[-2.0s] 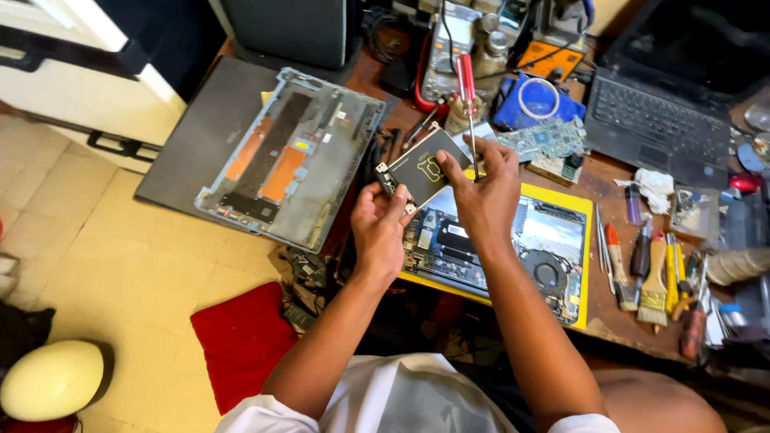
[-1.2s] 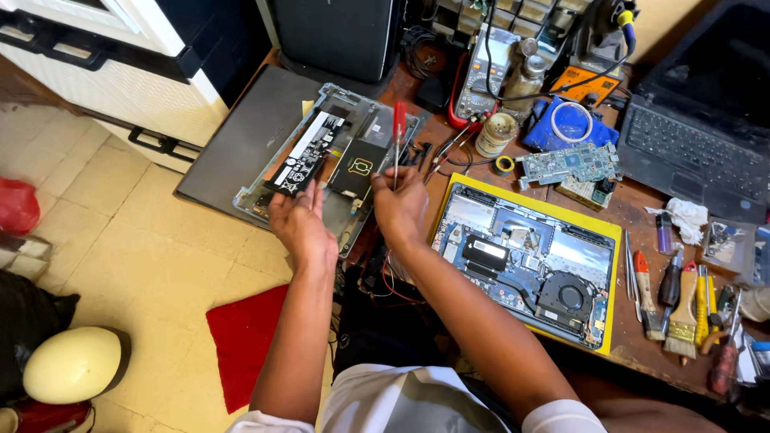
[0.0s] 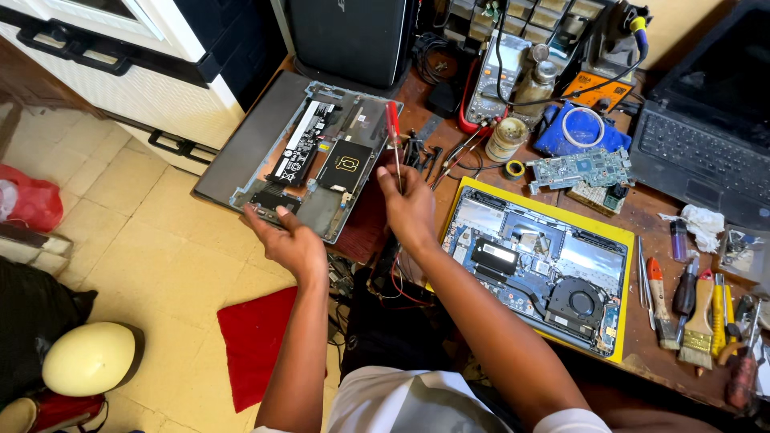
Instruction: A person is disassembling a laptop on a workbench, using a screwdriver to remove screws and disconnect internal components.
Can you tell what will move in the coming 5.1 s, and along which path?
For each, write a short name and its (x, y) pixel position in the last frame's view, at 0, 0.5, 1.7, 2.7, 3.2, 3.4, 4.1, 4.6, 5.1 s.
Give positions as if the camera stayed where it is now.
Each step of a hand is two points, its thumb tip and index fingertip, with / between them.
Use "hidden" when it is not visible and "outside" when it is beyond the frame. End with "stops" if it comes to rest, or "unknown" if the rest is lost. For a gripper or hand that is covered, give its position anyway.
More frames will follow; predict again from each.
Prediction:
red-handled screwdriver: (396, 142) (647, 218) (681, 266) (670, 260) (666, 262) (665, 262) (685, 290) (659, 293) (657, 293)
left hand: (280, 210)/(245, 202) (462, 222)/(472, 205) (560, 270)/(563, 263) (580, 267)/(584, 252) (572, 275)/(565, 276) (569, 278)/(565, 279) (567, 248)/(572, 255) (552, 291)/(565, 290) (551, 290)/(566, 293)
right hand: (381, 173)/(385, 173) (626, 247)/(615, 233) (658, 287)/(642, 280) (640, 279)/(629, 275) (638, 279)/(628, 275) (638, 279)/(627, 275) (674, 295)/(656, 283) (618, 291)/(612, 291) (618, 289)/(609, 294)

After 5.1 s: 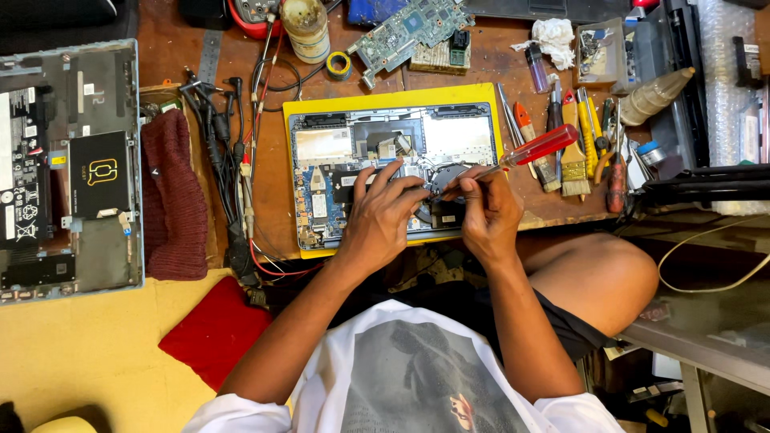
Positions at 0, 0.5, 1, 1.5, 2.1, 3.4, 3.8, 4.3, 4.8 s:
red-handled screwdriver: (505, 162) (462, 185) (464, 176) (469, 182) (459, 170) (471, 168) (471, 171) (540, 155) (553, 153)
left hand: (411, 203)/(428, 197) (443, 199)/(445, 195) (438, 195)/(445, 181) (448, 197)/(455, 195) (442, 193)/(443, 190) (417, 187)/(432, 181) (417, 187)/(432, 178) (424, 190)/(434, 181) (434, 194)/(435, 198)
right hand: (469, 176)/(464, 183) (433, 196)/(445, 142) (494, 157)/(464, 189) (540, 165)/(463, 165) (449, 179)/(442, 184) (435, 188)/(439, 178) (434, 191)/(435, 182) (502, 166)/(495, 163) (517, 164)/(516, 157)

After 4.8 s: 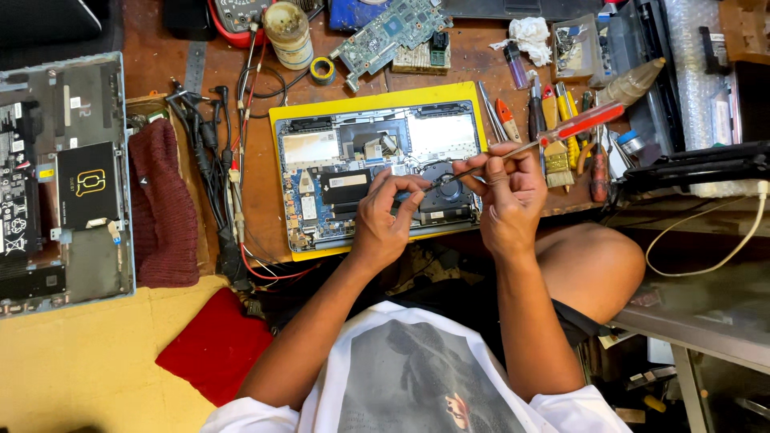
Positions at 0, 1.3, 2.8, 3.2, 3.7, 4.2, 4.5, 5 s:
red-handled screwdriver: (529, 146) (513, 140) (513, 115) (506, 116) (497, 116) (483, 120) (508, 122) (513, 123)
left hand: (418, 190)/(419, 194) (452, 176)/(457, 158) (474, 151)/(482, 151) (479, 150)/(475, 152) (480, 150)/(479, 150) (484, 152)/(472, 151) (469, 135)/(476, 145) (455, 132)/(462, 144)
right hand: (496, 157)/(495, 151) (491, 145)/(488, 150) (560, 91)/(534, 93) (581, 100)/(527, 87) (471, 127)/(479, 114) (471, 138)/(469, 131) (490, 128)/(481, 135) (492, 133)/(477, 127)

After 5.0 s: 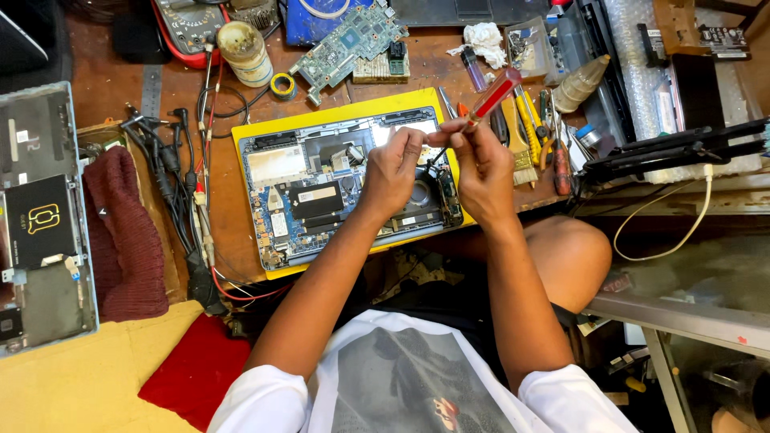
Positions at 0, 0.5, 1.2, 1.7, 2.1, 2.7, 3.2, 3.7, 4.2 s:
red-handled screwdriver: (469, 124) (462, 129) (462, 129) (543, 115) (537, 119) (499, 122) (491, 126) (481, 113) (489, 115)
left hand: (417, 136)/(425, 147) (417, 135)/(426, 144) (414, 136)/(426, 145) (435, 153)/(433, 159) (438, 153)/(435, 158) (427, 164)/(455, 151) (424, 166)/(451, 154) (454, 148)/(453, 157) (460, 156)/(452, 157)
right hand: (450, 135)/(436, 131) (436, 141)/(439, 138) (438, 143)/(437, 138) (507, 115)/(511, 115) (496, 120)/(500, 121) (473, 133)/(472, 132) (468, 134)/(467, 137) (505, 96)/(483, 86) (505, 98)/(502, 122)

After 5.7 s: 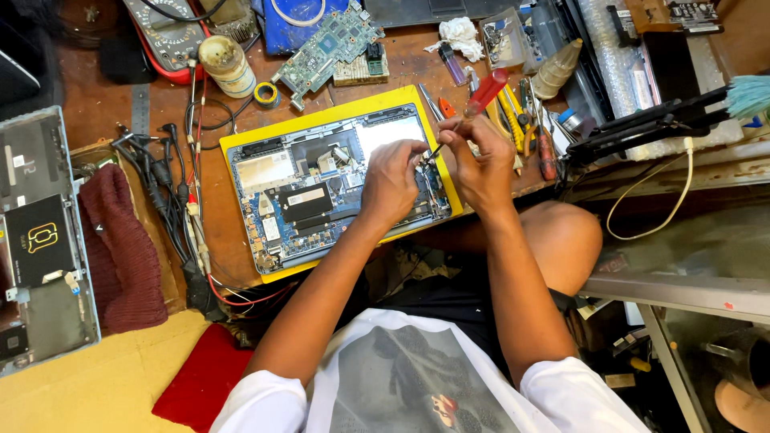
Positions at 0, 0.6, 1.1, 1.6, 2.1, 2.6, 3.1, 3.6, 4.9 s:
red-handled screwdriver: (463, 120) (501, 113) (528, 120) (510, 135) (494, 168) (489, 179) (472, 189) (487, 174) (467, 169)
left hand: (414, 158)/(426, 147) (423, 161)/(425, 152) (420, 156)/(424, 155) (420, 181)/(420, 164) (420, 179)/(421, 167) (421, 172)/(423, 163) (453, 207)/(455, 211) (461, 206)/(466, 194) (456, 184)/(456, 190)
right hand: (443, 128)/(441, 136) (480, 124)/(470, 116) (504, 127)/(499, 121) (483, 152)/(488, 137) (472, 183)/(475, 173) (450, 184)/(456, 178) (453, 198)/(455, 194) (519, 149)/(486, 167) (444, 178)/(455, 170)

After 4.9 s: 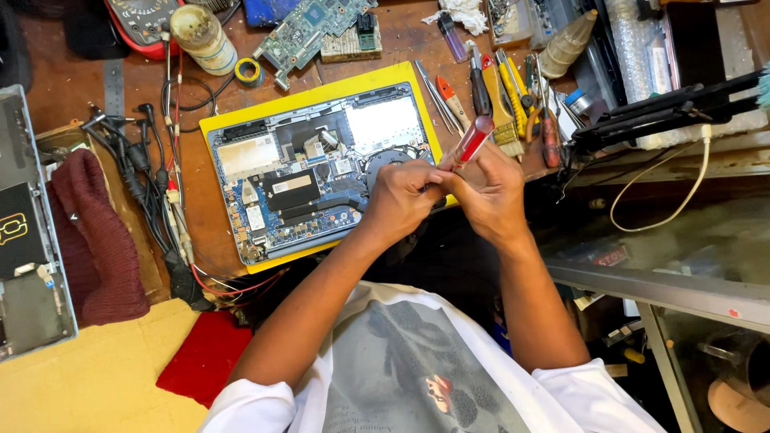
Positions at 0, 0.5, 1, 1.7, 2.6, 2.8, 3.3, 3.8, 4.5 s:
red-handled screwdriver: (458, 164) (479, 169) (473, 170) (515, 119) (409, 91) (411, 90) (408, 88) (470, 97) (462, 129)
left hand: (447, 179)/(446, 184) (444, 183)/(447, 173) (424, 171)/(436, 164) (386, 163)/(389, 165) (286, 167)/(285, 160) (284, 170)/(286, 163) (286, 172)/(290, 166) (386, 172)/(391, 158) (401, 179)/(405, 162)
right hand: (432, 175)/(444, 166) (439, 178)/(436, 171) (444, 180)/(439, 158) (479, 131)/(468, 117) (398, 102)/(391, 101) (397, 97)/(392, 92) (393, 98)/(389, 84) (449, 113)/(446, 108) (441, 145)/(437, 144)

